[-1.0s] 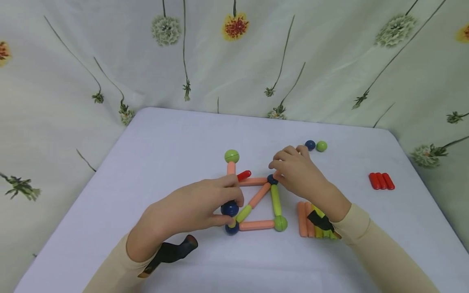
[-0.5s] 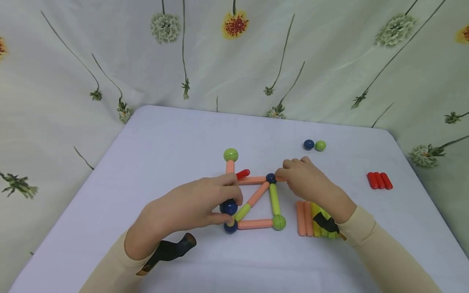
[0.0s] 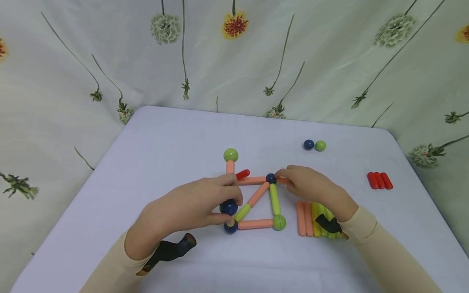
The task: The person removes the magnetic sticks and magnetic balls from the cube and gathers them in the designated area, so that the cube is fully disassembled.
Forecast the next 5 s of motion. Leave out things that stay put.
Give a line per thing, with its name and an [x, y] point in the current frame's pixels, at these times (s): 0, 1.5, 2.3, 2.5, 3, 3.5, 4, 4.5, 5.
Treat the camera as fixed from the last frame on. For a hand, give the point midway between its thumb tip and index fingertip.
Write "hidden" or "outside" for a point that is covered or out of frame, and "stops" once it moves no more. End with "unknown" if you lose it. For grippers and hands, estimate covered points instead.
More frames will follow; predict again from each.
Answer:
magnetic stick-and-ball cube frame: [252, 198] [255, 198] [254, 198] [255, 198] [256, 199] [253, 202] [256, 207] [258, 203] [258, 204]
long pink magnetic stick: [285, 181] [364, 203] [370, 222] stops
short red magnetic stick: [243, 174] [243, 174] [243, 174] [243, 174] [243, 174] [244, 177] [249, 191] [274, 183] [334, 162]
right hand: [272, 183] [335, 191] [339, 197] [319, 185] [243, 174] [231, 181] [235, 192] [262, 183] [323, 162]

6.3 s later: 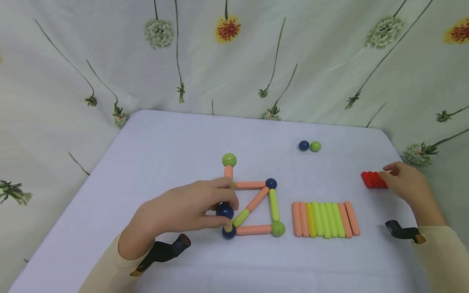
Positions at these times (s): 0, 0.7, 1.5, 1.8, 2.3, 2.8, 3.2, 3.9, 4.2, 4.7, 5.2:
magnetic stick-and-ball cube frame: [251, 203] [244, 200] [234, 192] [216, 193] [227, 198] [236, 206] [243, 210] stops
blue magnetic ball: [225, 212] [230, 215] [228, 208] [237, 187] [252, 178] [267, 208] [275, 209] [280, 209] [280, 209] [288, 208] [295, 197]
long pink magnetic stick: [229, 173] [229, 173] [219, 181] [211, 176] [226, 186] [237, 202] [243, 211] [249, 209] stops
long yellow magnetic stick: hidden [231, 226] [227, 219] [232, 205] [252, 200] [261, 222] [267, 225] [272, 223] stops
green magnetic ball: [229, 160] [229, 160] [211, 159] [185, 169] [198, 195] [206, 197] [213, 214] [220, 215] stops
long pink magnetic stick: hidden hidden hidden [201, 190] [221, 203] [229, 212] [236, 221] [242, 221] stops
short lime-green magnetic stick: hidden hidden hidden [218, 210] [242, 211] [249, 222] [256, 226] [261, 225] stops
left hand: [222, 220] [215, 180] [205, 157] [184, 171] [199, 197] [207, 202] [211, 216] [221, 214] stops
right hand: [372, 171] [223, 216] [217, 206] [227, 188] [239, 181] [248, 209] [254, 210] [258, 209] [258, 208] [266, 208] [273, 197]

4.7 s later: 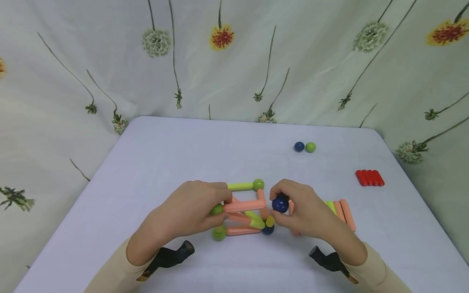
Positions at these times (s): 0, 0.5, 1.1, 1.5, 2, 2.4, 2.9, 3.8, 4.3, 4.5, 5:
blue magnetic ball: [281, 203] [288, 193] [313, 168] [323, 152] [322, 148] stops
long pink magnetic stick: [244, 207] [244, 207] [244, 207] [244, 207] [244, 207] [244, 207] [244, 207] [243, 209] [259, 205] [294, 187] [363, 215]
left hand: [216, 211] [216, 212] [216, 212] [215, 213] [214, 214] [214, 214] [214, 214] [216, 215] [214, 221] stops
right hand: [262, 206] [268, 195] [298, 169] [312, 153] [311, 149] [309, 148] [312, 148] [229, 210] [242, 207] [276, 187] [344, 204]

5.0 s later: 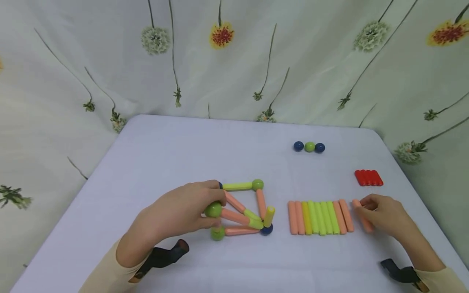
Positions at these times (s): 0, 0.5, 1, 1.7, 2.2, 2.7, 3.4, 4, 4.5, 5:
long pink magnetic stick: [363, 216] [352, 216] stops
long yellow magnetic stick: [269, 216] [269, 216] [269, 213] [278, 242] [323, 213] [361, 213] [362, 221] [360, 217] stops
green magnetic ball: [213, 210] [213, 208] [214, 210] [213, 209] [213, 209] [213, 209] [212, 208] [213, 209] [212, 211] [235, 183]
right hand: [344, 204] [339, 198] [253, 217] [268, 242] [310, 210] [345, 204] [340, 196] [236, 201] [197, 214] [221, 185]

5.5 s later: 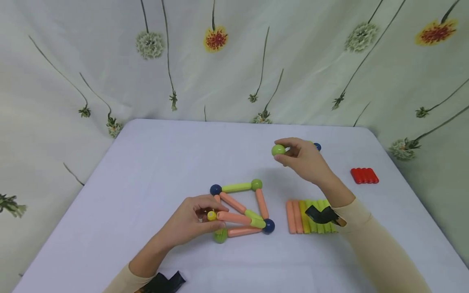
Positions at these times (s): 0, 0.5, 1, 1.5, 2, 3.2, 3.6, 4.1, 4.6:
green magnetic ball: [278, 151] [314, 139] [329, 146] [325, 147] stops
long pink magnetic stick: [234, 218] [234, 218] [234, 218] [234, 218] [234, 218] [235, 218] [243, 206] [284, 186] [350, 188]
right hand: [265, 151] [303, 138] [320, 147] [316, 148] [319, 148] [235, 216] [236, 217] [273, 194] [339, 194]

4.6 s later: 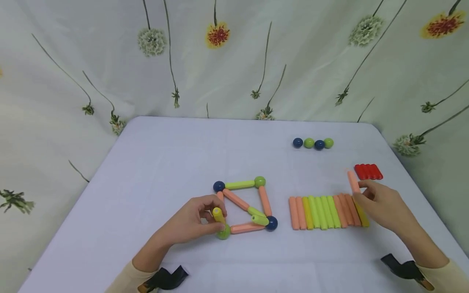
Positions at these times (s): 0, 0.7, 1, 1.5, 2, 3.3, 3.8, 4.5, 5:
magnetic stick-and-ball cube frame: [243, 206] [243, 206] [244, 206] [243, 206] [243, 206] [235, 202] stops
long pink magnetic stick: [354, 185] [364, 209] [354, 211] [353, 211] [352, 211] [352, 211] [352, 211] [352, 211] hidden
short lime-green magnetic stick: [260, 220] [260, 220] [260, 220] [260, 220] [258, 221] [375, 169] [382, 168] [381, 169] [379, 171]
row of joined pink, yellow and green sticks: [318, 212] [316, 212] [305, 213] stops
left hand: [216, 220] [215, 220] [215, 219] [215, 220] [216, 221] [205, 213] [208, 219] [208, 224] [208, 228]
right hand: [343, 190] [350, 205] [340, 206] [301, 205] [247, 224] [363, 168] [376, 170] [367, 160] [262, 179]

